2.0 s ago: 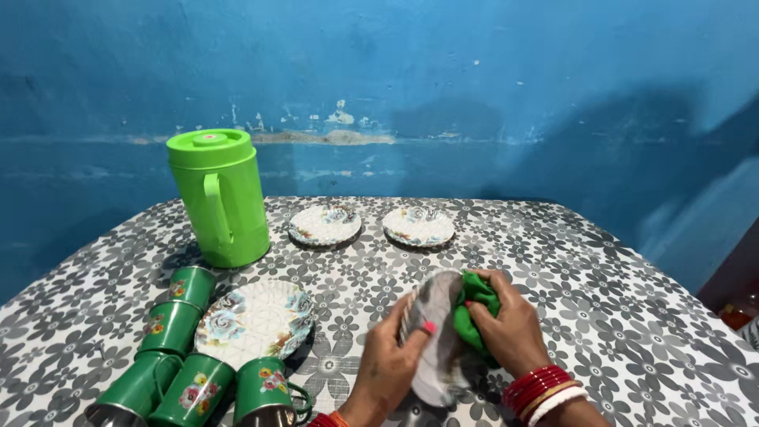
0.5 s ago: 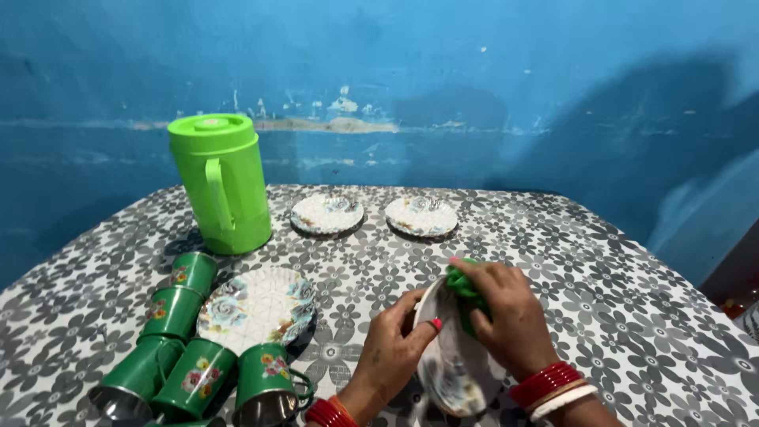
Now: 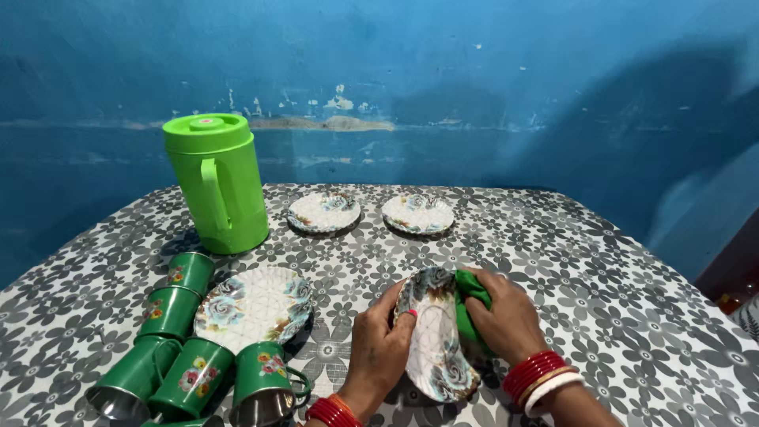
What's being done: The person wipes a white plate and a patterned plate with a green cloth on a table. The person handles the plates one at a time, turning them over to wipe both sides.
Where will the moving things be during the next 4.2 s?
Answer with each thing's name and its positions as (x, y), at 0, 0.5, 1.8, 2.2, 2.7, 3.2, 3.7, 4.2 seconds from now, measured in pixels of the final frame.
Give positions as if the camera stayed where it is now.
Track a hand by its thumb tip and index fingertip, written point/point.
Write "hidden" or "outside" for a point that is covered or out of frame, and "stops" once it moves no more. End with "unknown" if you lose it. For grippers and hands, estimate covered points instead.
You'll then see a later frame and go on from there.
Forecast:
white floral plate: (436, 333) (436, 333) (451, 348) (420, 316) (413, 320) (412, 320) (438, 335) (433, 337)
green cloth: (472, 306) (448, 279) (448, 291) (470, 300) (426, 310) (414, 338) (445, 304) (413, 328)
left hand: (409, 314)/(410, 282) (411, 313)/(410, 274) (415, 312)/(431, 316) (383, 293)/(380, 282) (377, 282)/(394, 290) (366, 278)/(390, 279) (390, 289)/(410, 308) (384, 293)/(412, 300)
right hand: (474, 301)/(468, 277) (456, 303)/(431, 254) (452, 312)/(433, 276) (470, 297)/(464, 260) (437, 339)/(416, 267) (428, 353)/(406, 308) (458, 313)/(444, 286) (430, 336)/(406, 311)

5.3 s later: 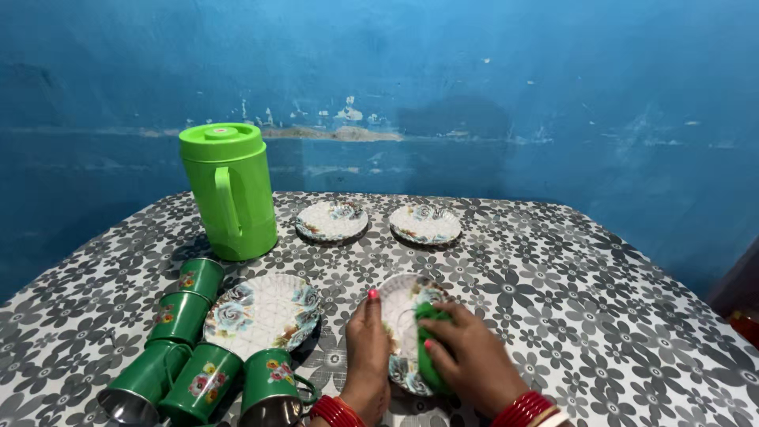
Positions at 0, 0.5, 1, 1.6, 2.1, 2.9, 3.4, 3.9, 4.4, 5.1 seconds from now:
white floral plate: (419, 334) (436, 341) (434, 341) (432, 342) (425, 339) (439, 343) (436, 345) (448, 350) (437, 339) (433, 332)
green cloth: (432, 340) (442, 315) (415, 332) (415, 335) (429, 343) (417, 339) (441, 339) (441, 319) (417, 338) (420, 337)
left hand: (369, 295)/(395, 306) (389, 301)/(415, 303) (387, 300)/(414, 310) (383, 306)/(407, 314) (378, 304)/(404, 313) (390, 308)/(413, 319) (390, 307)/(413, 314) (400, 309)/(424, 320) (393, 305)/(412, 318) (388, 304)/(410, 311)
right hand: (426, 348)/(420, 324) (440, 324)/(434, 300) (415, 352)/(404, 325) (417, 362)/(405, 339) (430, 351)/(420, 332) (416, 359)/(407, 338) (440, 342)/(434, 333) (438, 324)/(430, 307) (418, 355)/(407, 328) (426, 353)/(411, 324)

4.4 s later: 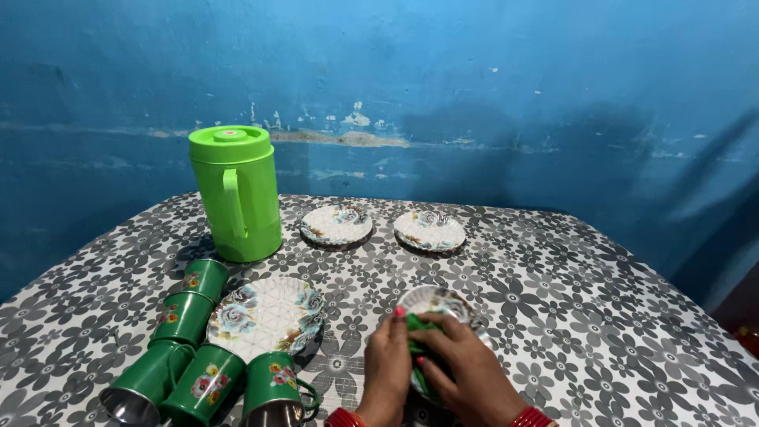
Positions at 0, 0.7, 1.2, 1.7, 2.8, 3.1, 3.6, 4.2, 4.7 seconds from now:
white floral plate: (440, 348) (437, 340) (435, 341) (459, 354) (433, 340) (451, 358) (424, 336) (431, 336) (457, 354)
green cloth: (420, 345) (423, 345) (449, 344) (451, 325) (444, 345) (433, 325) (425, 346) (448, 336) (440, 319)
left hand: (397, 312)/(416, 325) (392, 310)/(414, 318) (393, 312)/(415, 319) (415, 320)/(430, 332) (393, 313)/(413, 318) (407, 311)/(432, 326) (375, 301)/(399, 305) (387, 304)/(410, 314) (414, 312)/(437, 329)
right hand: (421, 362)/(411, 336) (429, 361)/(415, 332) (448, 348)/(443, 335) (450, 332)/(442, 307) (439, 350)/(434, 331) (431, 347)/(421, 319) (425, 365)/(414, 336) (445, 340)/(437, 317) (439, 335)/(429, 308)

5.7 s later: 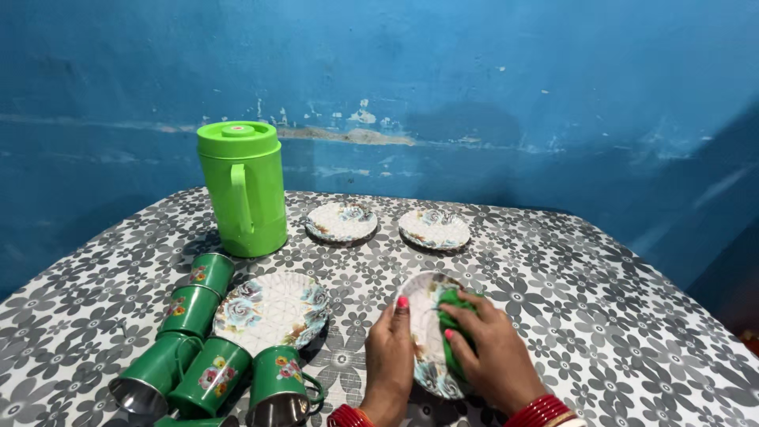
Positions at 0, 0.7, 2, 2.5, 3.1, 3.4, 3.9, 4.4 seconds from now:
white floral plate: (440, 334) (445, 336) (470, 362) (463, 360) (471, 349) (473, 371) (461, 346) (459, 344)
green cloth: (454, 325) (459, 318) (457, 307) (464, 310) (486, 311) (462, 317) (479, 314) (481, 311)
left hand: (400, 304)/(423, 310) (404, 302)/(429, 310) (435, 317)/(449, 336) (427, 314)/(438, 345) (437, 315)/(439, 344) (445, 322)/(455, 344) (423, 308)/(437, 333) (427, 309)/(433, 308)
right hand: (451, 335)/(444, 307) (453, 331)/(447, 300) (465, 335)/(446, 292) (473, 329)/(455, 279) (487, 312)/(482, 274) (456, 341)/(440, 301) (486, 320)/(476, 282) (484, 312)/(473, 274)

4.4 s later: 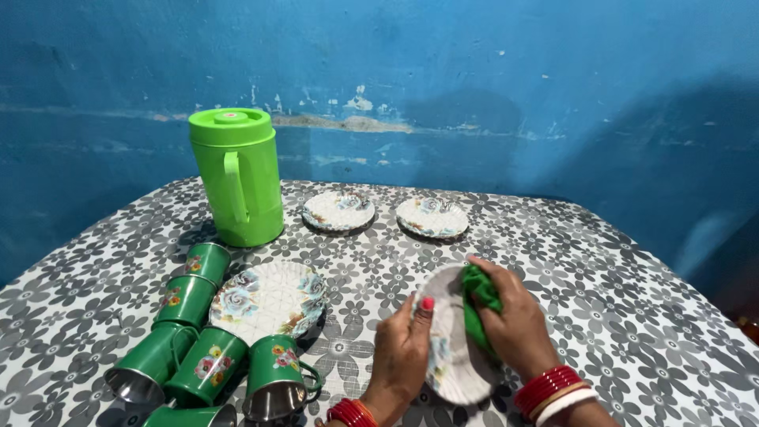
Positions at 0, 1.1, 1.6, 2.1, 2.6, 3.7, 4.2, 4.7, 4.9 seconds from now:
white floral plate: (458, 334) (459, 342) (453, 333) (478, 360) (462, 351) (438, 325) (430, 326) (455, 340) (433, 315)
green cloth: (479, 301) (475, 305) (483, 305) (461, 313) (477, 312) (455, 316) (431, 323) (449, 310) (449, 322)
left hand: (425, 300)/(431, 299) (426, 308)/(437, 333) (425, 303)/(432, 318) (442, 320)/(448, 342) (440, 316)/(445, 329) (403, 290)/(414, 319) (394, 290)/(412, 322) (417, 299)/(435, 330) (386, 290)/(411, 306)
right hand: (482, 302)/(471, 264) (480, 308)/(470, 267) (479, 301)/(477, 272) (467, 329)/(441, 284) (477, 310)/(465, 274) (449, 329)/(448, 266) (429, 345)/(423, 301) (456, 312)/(451, 296) (450, 323)/(446, 309)

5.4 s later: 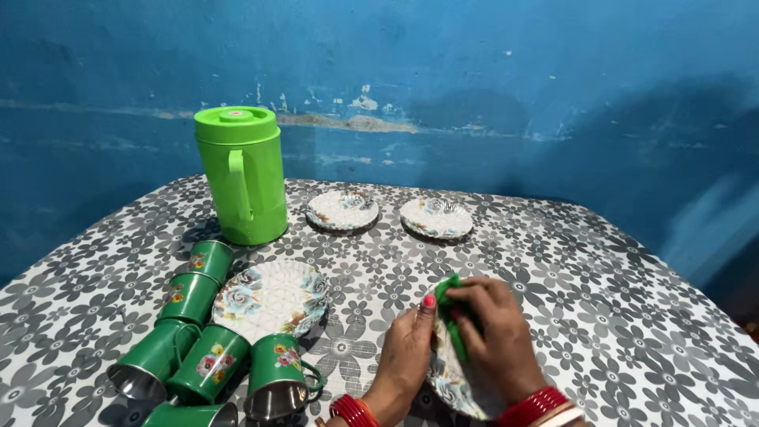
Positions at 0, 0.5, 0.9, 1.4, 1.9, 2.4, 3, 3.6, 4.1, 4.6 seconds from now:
white floral plate: (466, 350) (442, 323) (466, 344) (453, 328) (456, 331) (460, 334) (446, 320) (452, 327) (459, 333) (466, 344)
green cloth: (452, 310) (425, 338) (460, 306) (433, 344) (466, 311) (438, 342) (426, 332) (430, 332) (461, 307) (450, 312)
left hand: (427, 299)/(444, 333) (395, 289)/(421, 307) (423, 302)/(446, 326) (405, 293)/(435, 319) (409, 291)/(428, 320) (412, 296)/(444, 318) (394, 287)/(426, 304) (401, 291)/(434, 309) (409, 293)/(441, 313) (425, 299)/(451, 322)
right hand: (455, 320)/(451, 303) (431, 351)/(423, 327) (465, 314)/(464, 290) (430, 352)/(423, 324) (465, 315)/(465, 289) (434, 345)/(428, 318) (431, 352)/(424, 326) (436, 342)/(430, 319) (464, 313)/(462, 292) (453, 319)/(450, 302)

